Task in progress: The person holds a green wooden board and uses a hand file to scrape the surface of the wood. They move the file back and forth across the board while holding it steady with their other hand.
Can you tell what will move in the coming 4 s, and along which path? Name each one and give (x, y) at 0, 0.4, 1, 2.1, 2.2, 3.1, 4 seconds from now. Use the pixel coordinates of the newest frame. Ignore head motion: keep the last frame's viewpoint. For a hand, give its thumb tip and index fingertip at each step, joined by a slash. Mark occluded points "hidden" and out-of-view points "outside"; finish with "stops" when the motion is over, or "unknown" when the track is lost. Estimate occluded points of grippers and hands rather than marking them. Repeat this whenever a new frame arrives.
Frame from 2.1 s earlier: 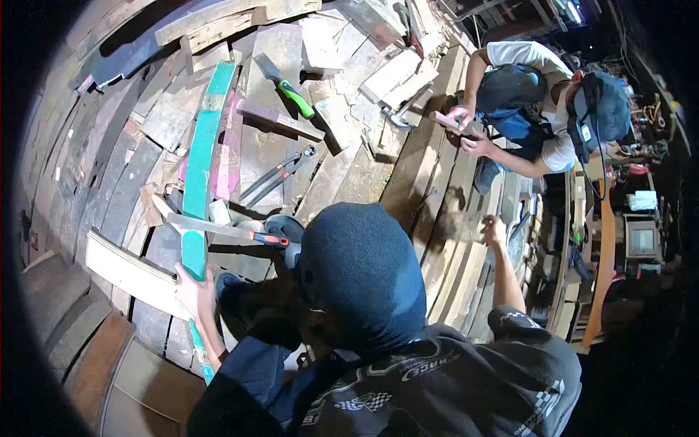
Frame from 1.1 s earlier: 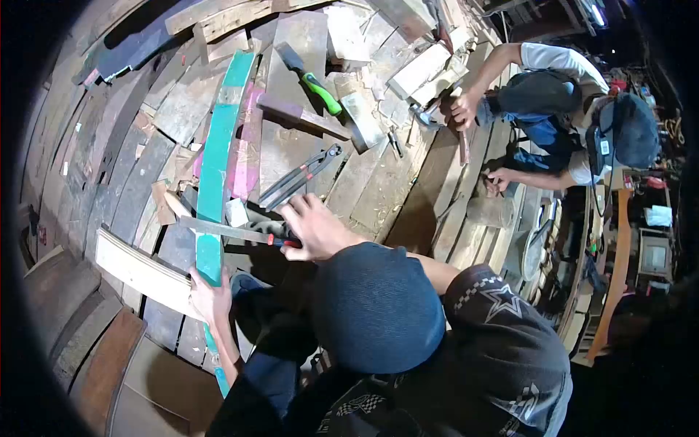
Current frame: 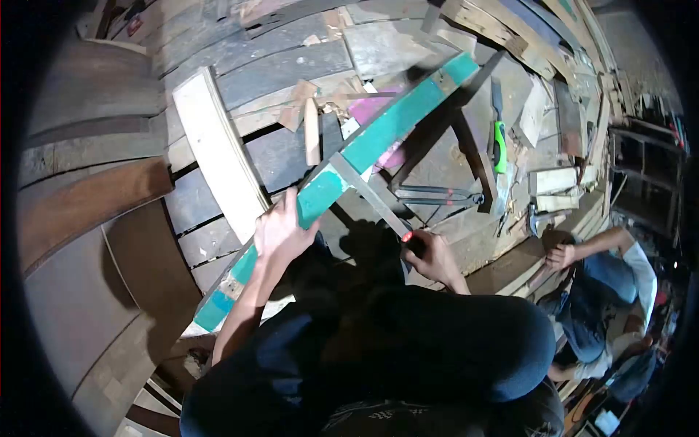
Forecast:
metal hand file with red and black handle: (379, 205) (365, 188) (354, 174) (348, 173) (346, 169) (364, 190) (374, 201)
right hand: (406, 250)/(408, 234) (385, 233)/(394, 226) (377, 221)/(387, 208) (373, 221)/(384, 214) (372, 216)/(384, 209) (387, 236)/(398, 229) (396, 244)/(406, 236)

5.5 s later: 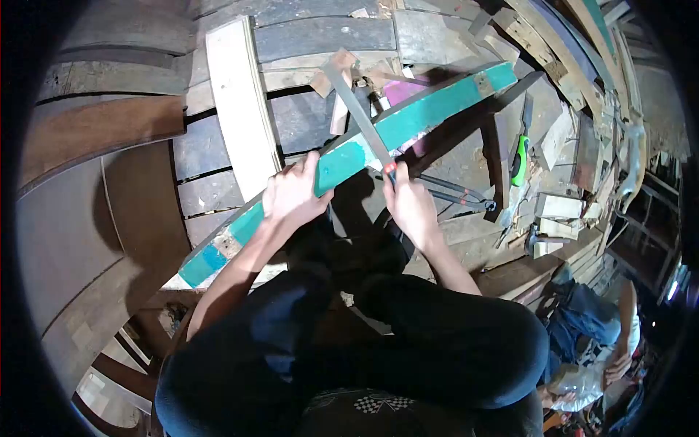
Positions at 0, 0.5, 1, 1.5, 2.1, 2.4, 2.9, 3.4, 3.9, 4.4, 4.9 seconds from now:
metal hand file with red and black handle: (365, 125) (373, 139) (383, 172) (384, 189) (381, 183) (355, 137) (352, 137) (364, 154) (387, 190) (395, 198) (395, 186)
right hand: (386, 182)/(399, 175) (389, 196)/(402, 190) (398, 226)/(411, 215) (400, 241)/(415, 229) (397, 236)/(409, 224) (382, 196)/(393, 187) (376, 193)/(387, 186) (384, 211)/(394, 201) (401, 238)/(411, 231) (408, 241)/(419, 237) (404, 233)/(418, 227)

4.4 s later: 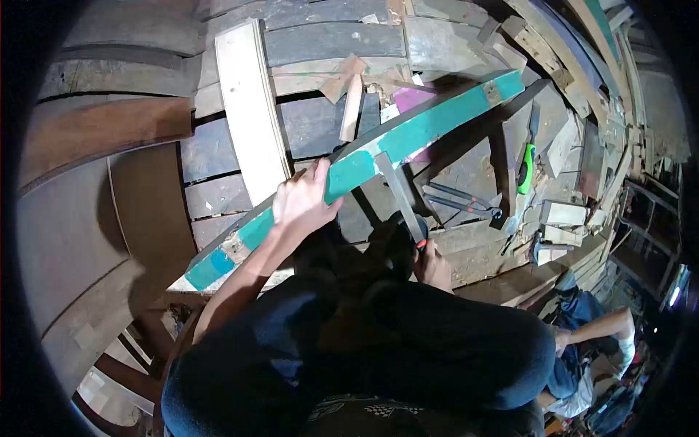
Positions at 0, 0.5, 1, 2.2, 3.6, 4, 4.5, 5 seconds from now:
metal hand file with red and black handle: (403, 205) (403, 193) (392, 170) (400, 188) (393, 164) (408, 202) (394, 162) (416, 156)
right hand: (415, 248)/(426, 244) (411, 240)/(425, 234) (403, 223)/(415, 215) (409, 239)/(424, 226) (404, 219)/(417, 212) (414, 248)/(428, 244) (408, 215)/(411, 213) (441, 209)/(415, 220)

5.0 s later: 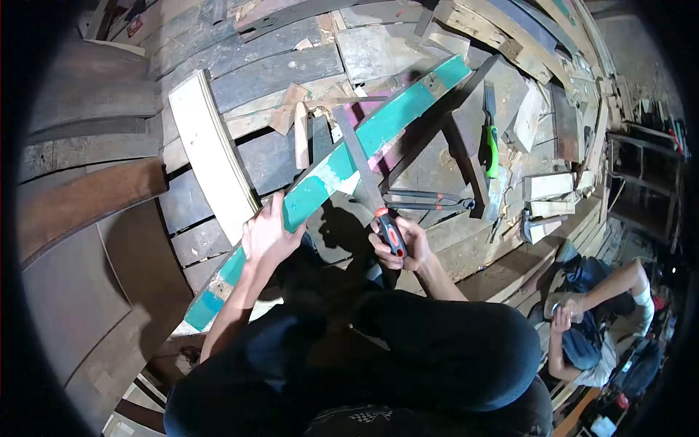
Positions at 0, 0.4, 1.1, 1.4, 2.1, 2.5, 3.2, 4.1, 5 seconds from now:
metal hand file with red and black handle: (365, 169) (363, 169) (361, 169) (361, 169) (361, 169) (362, 168) (347, 181) (365, 207) (341, 176)
left hand: (302, 220)/(281, 195) (302, 220)/(281, 196) (301, 220)/(280, 194) (306, 222)/(286, 176) (322, 222)/(328, 175) (311, 212)/(315, 169) (313, 209)/(293, 179) stops
right hand: (401, 215)/(378, 231) (384, 224)/(375, 229) (370, 227)/(366, 226) (370, 228)/(366, 229) (368, 229)/(365, 230) (371, 230)/(372, 225) (366, 223)/(371, 220) (383, 252)/(392, 247) (364, 222)/(370, 217)

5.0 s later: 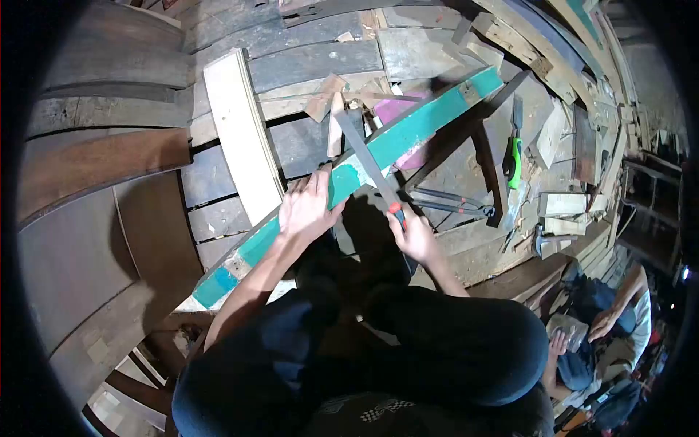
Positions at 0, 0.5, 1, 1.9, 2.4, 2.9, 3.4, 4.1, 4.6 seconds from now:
metal hand file with red and black handle: (372, 168) (368, 155) (375, 178) (389, 193) (376, 174) (370, 159) (366, 154) (388, 184) (380, 181)
right hand: (390, 215)/(396, 211) (388, 205)/(395, 201) (390, 227)/(395, 225) (401, 242)/(404, 235) (392, 225)/(398, 219) (387, 210)/(396, 206) (383, 206)/(393, 203) (401, 234)/(408, 231) (395, 233)/(403, 230)

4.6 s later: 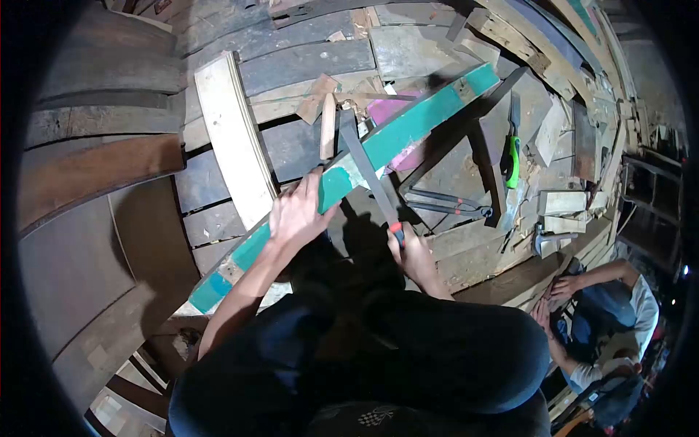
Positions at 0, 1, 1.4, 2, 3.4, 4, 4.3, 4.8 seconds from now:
metal hand file with red and black handle: (374, 184) (354, 158) (371, 192) (370, 192) (350, 167) (355, 179) (376, 204) (409, 171)
right hand: (390, 236)/(398, 232) (377, 209)/(382, 209) (382, 240)/(386, 234) (382, 241)/(385, 235) (375, 217)/(382, 212) (376, 231)/(380, 223) (396, 251)/(401, 245) (428, 222)/(412, 244)

